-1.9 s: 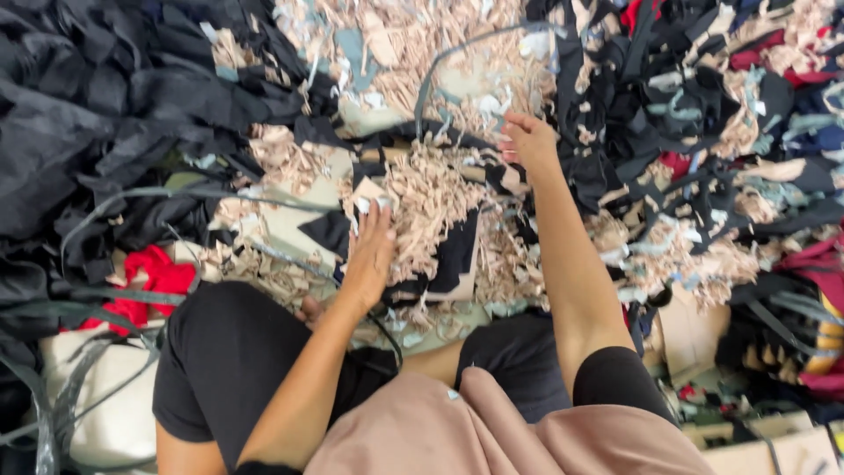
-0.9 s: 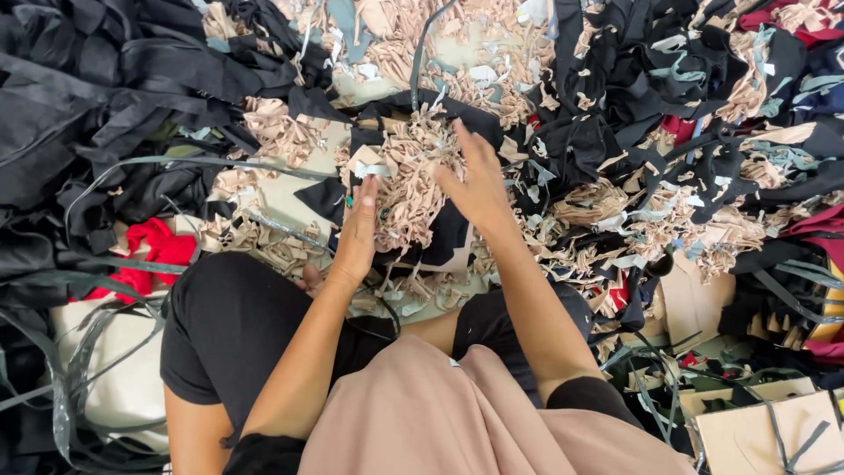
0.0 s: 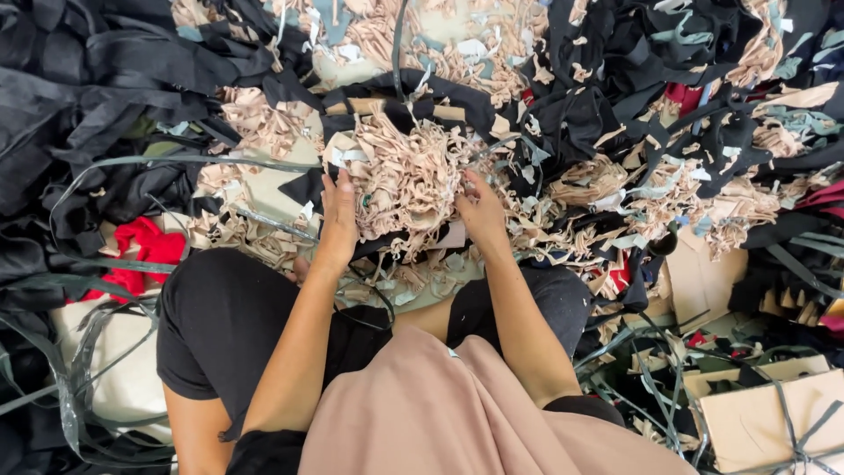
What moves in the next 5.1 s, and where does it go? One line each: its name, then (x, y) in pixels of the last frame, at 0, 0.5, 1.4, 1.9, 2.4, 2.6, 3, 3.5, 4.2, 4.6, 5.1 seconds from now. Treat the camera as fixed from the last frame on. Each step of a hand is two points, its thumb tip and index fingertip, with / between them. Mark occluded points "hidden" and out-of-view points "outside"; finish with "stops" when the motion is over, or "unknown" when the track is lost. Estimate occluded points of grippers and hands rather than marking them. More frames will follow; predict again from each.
pile of beige fabric shreds: (406, 178) (405, 174) (391, 143) (366, 150) (385, 157) (371, 146) (366, 141) (366, 141) (366, 141) (396, 149) (404, 180)
short black fabric piece: hidden hidden hidden hidden hidden (357, 59) (315, 52) (331, 51) stops
left hand: (350, 187)/(341, 169) (350, 175)/(343, 159) (293, 183)/(304, 159) (311, 190)/(309, 165) (362, 195)/(345, 170) (366, 194)/(347, 167) (381, 203)/(360, 173) (385, 199)/(365, 167) (392, 201)/(373, 170) stops
right hand: (460, 197)/(468, 171) (439, 185)/(439, 157) (421, 134)/(415, 120) (405, 161)/(415, 113) (406, 185)/(395, 183) (361, 97)/(363, 95) (326, 63)/(325, 63) (339, 100)/(353, 94) (370, 81)/(367, 71) (438, 178)/(446, 155) (426, 186)/(433, 165)

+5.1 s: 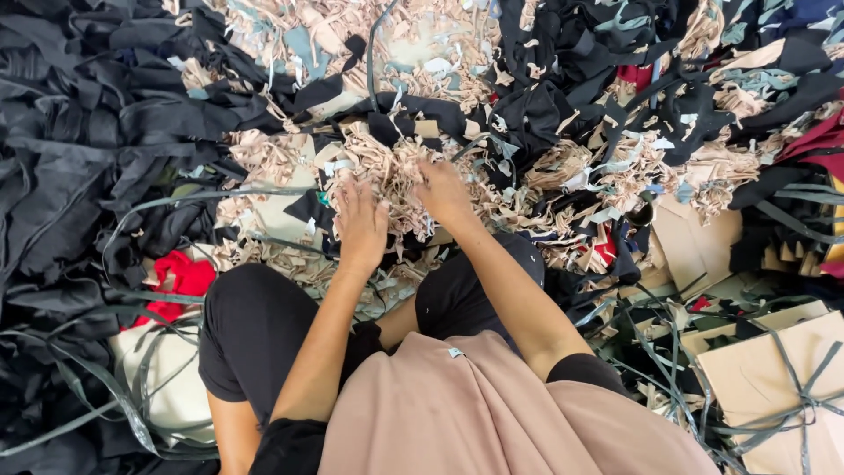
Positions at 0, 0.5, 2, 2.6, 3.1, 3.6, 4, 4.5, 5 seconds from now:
pile of beige fabric shreds: (390, 178) (385, 193) (399, 208) stops
short black fabric piece: (319, 92) (319, 92) (298, 69) (311, 58) (342, 33) (377, 107) (392, 189) (377, 144) (374, 169)
long black strip with triangular flap: (442, 115) (442, 115) (434, 9) (433, 16) stops
left hand: (387, 202)/(368, 180) (386, 201)/(367, 176) (380, 201)/(364, 172) (349, 160)/(324, 135) (389, 146)/(395, 123) (391, 160)/(362, 114) (393, 166)/(401, 174) (301, 146)/(303, 148) (346, 184)/(313, 170)
right hand: (417, 184)/(422, 163) (439, 130)/(443, 114) (325, 91)/(330, 85) unknown

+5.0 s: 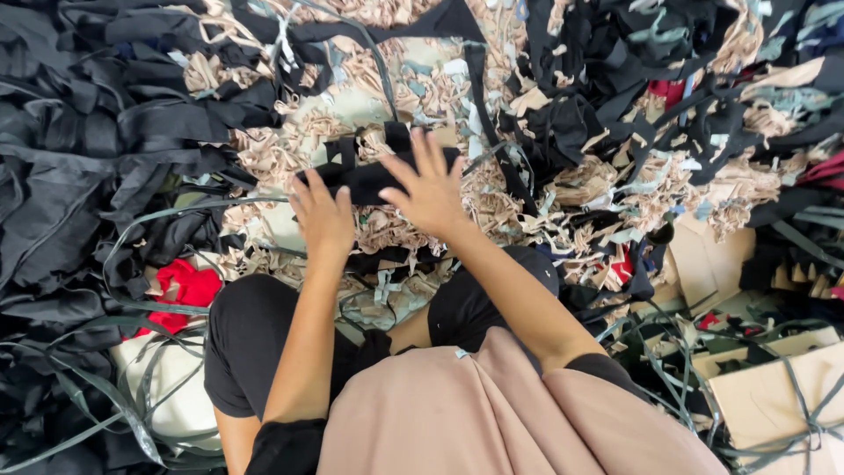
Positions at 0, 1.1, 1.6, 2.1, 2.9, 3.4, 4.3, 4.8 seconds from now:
short black fabric piece: (376, 178) (369, 164) (394, 181) (376, 195) stops
handful of beige and white scraps: hidden hidden hidden (669, 193) (669, 193) (669, 193) (679, 216) (494, 226)
left hand: (344, 190)/(310, 174) (371, 210)/(345, 183) (384, 215)/(361, 190) (393, 211)/(371, 179) (400, 211)/(380, 176) (512, 225)/(505, 192) (533, 225)/(542, 214) (383, 208)/(392, 193)
right hand: (381, 190)/(382, 155) (374, 146)/(366, 137) (394, 215)/(387, 188) (518, 199)/(520, 178) (432, 230)/(429, 210) (502, 247)/(499, 238) (638, 235)/(639, 223) (489, 201)/(483, 187)

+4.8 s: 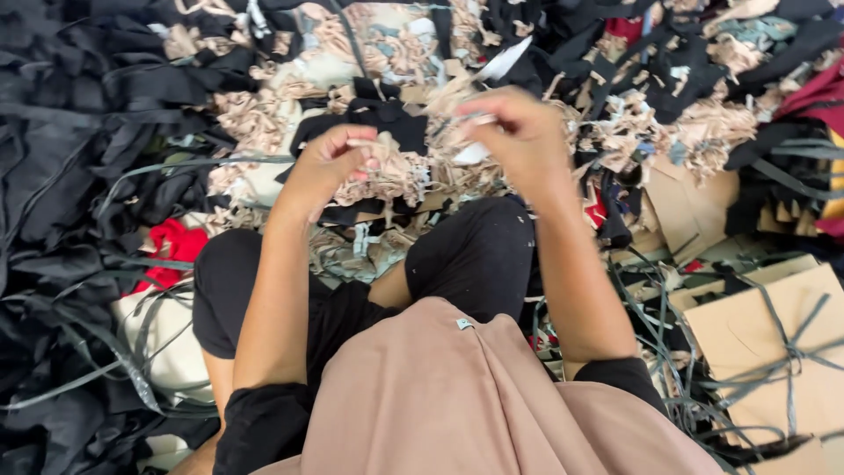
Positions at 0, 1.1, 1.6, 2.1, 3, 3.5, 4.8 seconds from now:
pile of beige fabric shreds: (389, 178) (359, 192) (355, 200) (380, 205) (408, 228) (408, 228) hidden
creased brown cardboard sheet: (688, 205) (688, 205) (688, 205) (688, 205) (680, 243) (719, 257) (391, 162)
left hand: (369, 149)/(378, 137) (361, 224)/(340, 185) (347, 206)/(332, 164) (366, 218)/(354, 172) (659, 242)/(658, 226) (647, 226)/(637, 218) (335, 179)/(327, 150)
right hand: (465, 125)/(457, 109) (374, 210)/(356, 166) (367, 208)/(352, 181) (368, 206)/(358, 189) (648, 288)/(636, 285) (676, 281)/(670, 292) (434, 144)/(450, 118)

